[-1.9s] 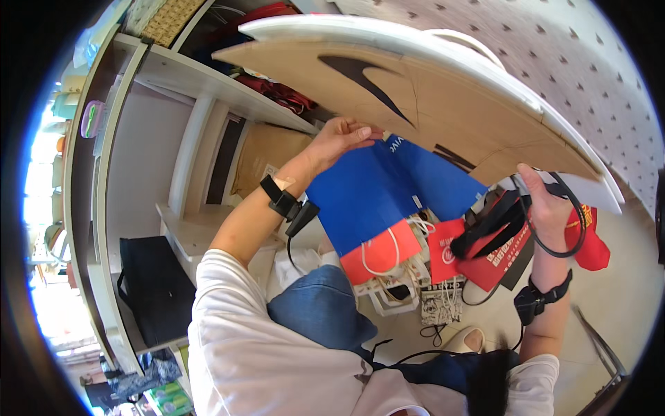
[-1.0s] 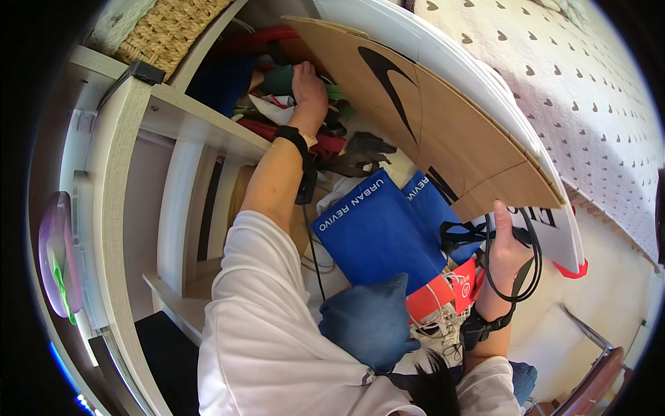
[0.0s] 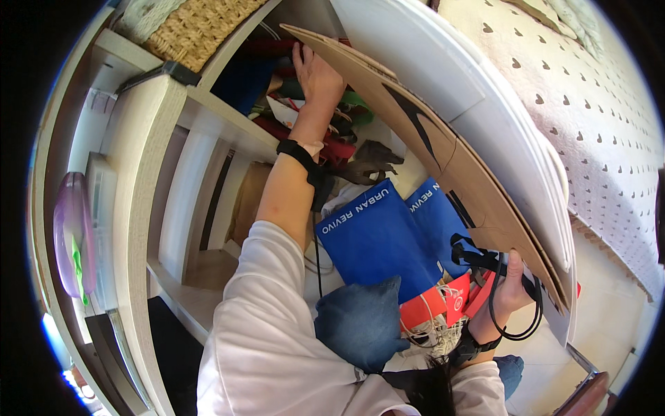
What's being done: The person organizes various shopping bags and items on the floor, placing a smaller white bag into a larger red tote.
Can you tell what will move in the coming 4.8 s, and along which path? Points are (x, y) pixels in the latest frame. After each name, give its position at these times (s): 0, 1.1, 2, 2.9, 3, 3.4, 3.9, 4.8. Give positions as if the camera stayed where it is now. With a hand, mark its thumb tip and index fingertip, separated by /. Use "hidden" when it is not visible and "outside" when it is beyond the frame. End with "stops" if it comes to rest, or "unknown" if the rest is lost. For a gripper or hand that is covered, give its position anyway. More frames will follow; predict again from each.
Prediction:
stack of large flattened paper bags: (457, 151) (348, 120) (328, 84) (320, 73) (325, 63) (296, 56) (296, 56) hidden
bunch of folded colourful bags: (296, 106) (264, 112) (260, 119) (262, 121) (266, 115) (258, 110) stops
left hand: (343, 61)/(335, 41) (323, 126)/(316, 103) (332, 118)/(317, 104) (321, 94)/(291, 71) (331, 86)/(306, 60) (344, 137)/(341, 125) (462, 283)/(454, 270) (433, 298)/(433, 279)
right hand: (514, 254)/(538, 246) (391, 161)/(395, 145) (350, 96)/(348, 82) (354, 71)/(346, 61) (345, 72)/(343, 61) (353, 190)/(354, 169) (496, 300)/(502, 302) (492, 297)/(494, 289)

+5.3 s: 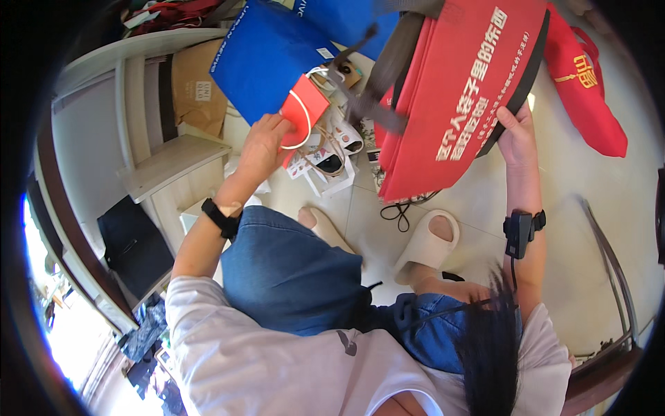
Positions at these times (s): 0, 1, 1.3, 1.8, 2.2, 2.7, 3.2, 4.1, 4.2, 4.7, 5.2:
red and black flat tote bags: (462, 99) (379, 139) (384, 149) (377, 148) (377, 145) (380, 146) (384, 151) (366, 142) (365, 138) (347, 124) (335, 81)
blue Urban Revivo paper bag: (268, 60) (279, 31) (290, 37) (293, 52) (287, 56) (288, 56) (300, 49) (297, 55) (296, 55) (290, 54) (281, 57)
left hand: (295, 137)/(293, 118) (316, 74)/(319, 74) (299, 90)/(289, 81) (310, 114)/(294, 99) (301, 114)/(298, 98) (291, 108)/(296, 87) (301, 100)/(304, 93) (297, 113)/(305, 102) (297, 114)/(303, 105) (309, 101)/(303, 87) (342, 124)/(334, 125)
right hand: (500, 107)/(501, 85) (404, 128)/(405, 101) (409, 123)/(410, 92) (406, 119)/(406, 90) (408, 120)/(406, 90) (408, 120)/(407, 90) (403, 117)/(404, 92) (379, 107)/(384, 87) (375, 97)/(379, 80) (349, 112)/(365, 92) (336, 53)/(348, 46)

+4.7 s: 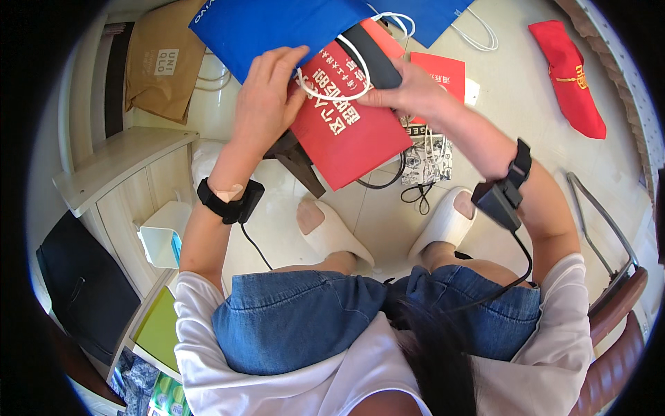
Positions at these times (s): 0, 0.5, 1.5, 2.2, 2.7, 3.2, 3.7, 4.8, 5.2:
red and black flat tote bags: (343, 109) (330, 63) (345, 77) stops
small red and patterned paper bags: (434, 109) (434, 109) (424, 117) (417, 109) (391, 115) (330, 59) (301, 67) stops
blue Urban Revivo paper bag: (272, 29) (294, 20) (301, 12) (282, 25) (271, 16) (251, 28) (249, 17) (268, 11) (274, 7)
blue Urban Revivo paper bag: (421, 16) (421, 16) (421, 16) (421, 16) (421, 16) (421, 16) (421, 16) outside outside
left hand: (299, 80)/(299, 61) (357, 104)/(347, 103) (353, 92)/(347, 76) (344, 101)/(336, 92) (269, 33)/(283, 41) (355, 97)/(344, 88) (348, 96)/(338, 87) (342, 102)/(333, 108) (352, 106)/(342, 108)
right hand: (354, 94)/(362, 76) (327, 34)/(337, 29) (442, 128)/(448, 130) (427, 116)/(426, 109) (420, 100)/(412, 82) (339, 46)/(341, 45) (317, 44)/(325, 43) (424, 17)/(457, 19) (429, 26)/(437, 30)

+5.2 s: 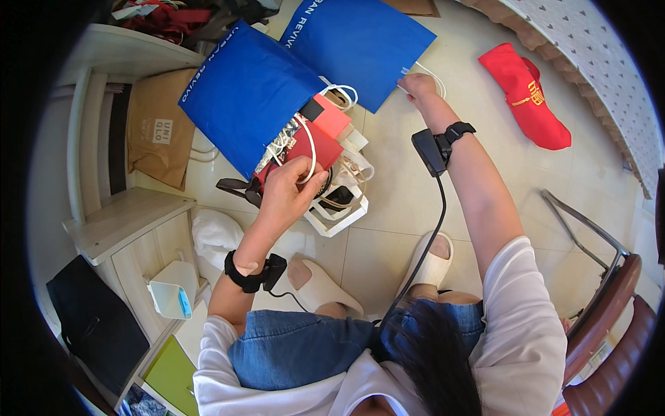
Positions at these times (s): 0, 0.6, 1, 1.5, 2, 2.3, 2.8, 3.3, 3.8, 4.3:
blue Urban Revivo paper bag: (359, 47) (400, 60) (419, 91) (296, 117) (312, 132) (329, 164) (348, 199) (395, 180) (348, 184) (333, 199)
left hand: (325, 174)/(317, 177) (269, 142)/(268, 146) (319, 156)/(312, 132) (280, 144)/(268, 124) (282, 152)/(272, 129) (277, 155)/(281, 146) (291, 174)/(290, 180) (296, 185)/(295, 168) (250, 132)/(255, 138) (291, 157)/(279, 150)
right hand: (394, 80)/(402, 82) (438, 90)/(437, 82) (468, 140)/(466, 130) (386, 181)/(374, 180) (370, 117)/(364, 99) (377, 113)/(369, 102) (397, 145)/(384, 140) (450, 158)/(443, 143) (403, 163)/(405, 156) (372, 200)/(371, 187)

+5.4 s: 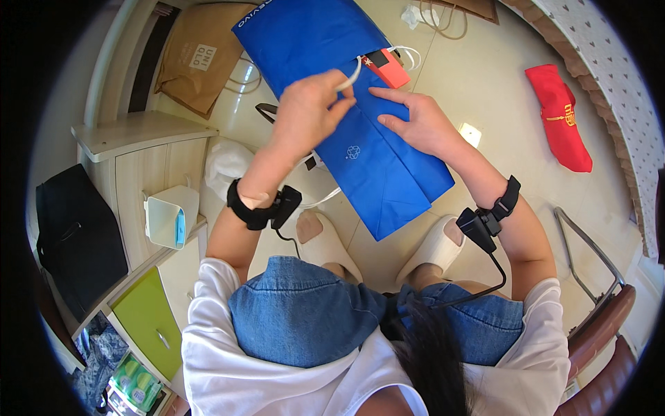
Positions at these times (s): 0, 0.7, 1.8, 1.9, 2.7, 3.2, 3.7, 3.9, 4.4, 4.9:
blue Urban Revivo paper bag: (306, 42) (301, 31) (304, 27) (303, 27) (297, 35) (308, 42) (299, 44) (299, 51) (306, 54) (302, 43)
blue Urban Revivo paper bag: (379, 156) (371, 148) (375, 130) (374, 128) (349, 125) (372, 98) (350, 84) (366, 105) (359, 103) (341, 103)
left hand: (349, 100)/(343, 93) (322, 48)/(321, 58) (328, 54)/(323, 61) (327, 55)/(322, 63) (333, 71)/(327, 78) (379, 114)/(370, 108) (381, 123)/(374, 111) (347, 116)/(343, 97) (303, 115)/(297, 117) (293, 109)/(283, 119)
right hand: (382, 120)/(373, 93) (391, 122)/(372, 97) (392, 101)/(374, 80) (393, 99)/(375, 79) (356, 88)/(370, 60) (363, 66)/(372, 59) (367, 76)/(373, 70) (375, 72)/(377, 64) (376, 71)/(378, 64) (356, 70)/(368, 62)

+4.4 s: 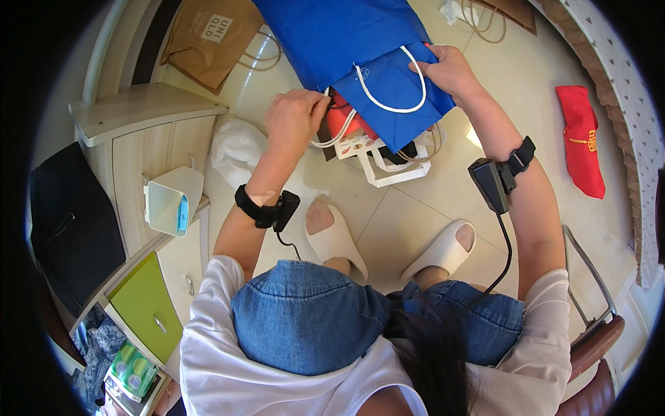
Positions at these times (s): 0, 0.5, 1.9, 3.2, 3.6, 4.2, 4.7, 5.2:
blue Urban Revivo paper bag: (343, 36) (339, 24) (344, 12) stops
blue Urban Revivo paper bag: (395, 99) (376, 96) stops
brown Uniqlo paper bag: (213, 35) (213, 35) (221, 24) (163, 42) (175, 32) (155, 10) (564, 97) (512, 123)
brown Uniqlo paper bag: (511, 12) (511, 12) outside (483, 37) stops
left hand: (329, 102)/(322, 102) (317, 92)/(305, 102) (228, 90)/(222, 92) (179, 57)/(150, 63) (149, 40)/(132, 33) unknown
right hand: (411, 64)/(413, 57) (391, 61)/(404, 53) (452, 26)/(458, 22) (523, 117)/(521, 107) (521, 122)/(518, 114) (494, 106)/(487, 102) (544, 112)/(514, 99) (523, 147)/(527, 135)

